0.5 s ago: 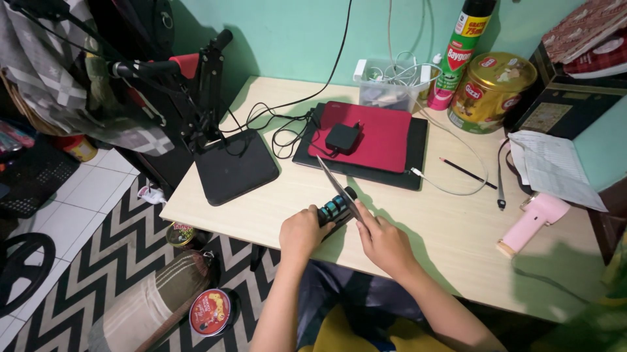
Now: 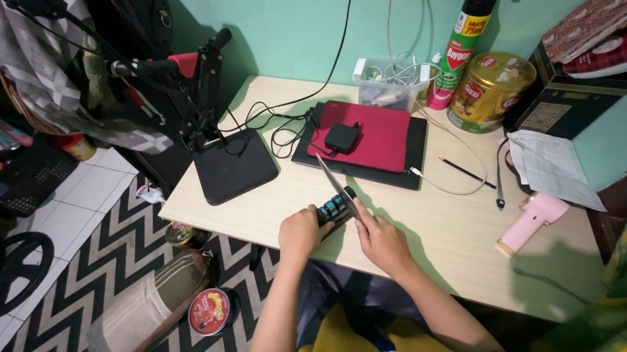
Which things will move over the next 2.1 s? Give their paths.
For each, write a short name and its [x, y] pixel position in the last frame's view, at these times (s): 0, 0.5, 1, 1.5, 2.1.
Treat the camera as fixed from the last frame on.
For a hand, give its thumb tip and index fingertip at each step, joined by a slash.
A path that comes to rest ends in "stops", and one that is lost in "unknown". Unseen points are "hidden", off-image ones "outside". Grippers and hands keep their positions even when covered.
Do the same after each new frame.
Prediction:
kitchen knife: [341, 191] [345, 198] [350, 204] [352, 207] [344, 196]
right hand: [357, 223]/[354, 201] [364, 233]/[360, 211] [369, 241]/[365, 218] [371, 243]/[367, 221] [363, 232]/[360, 211]

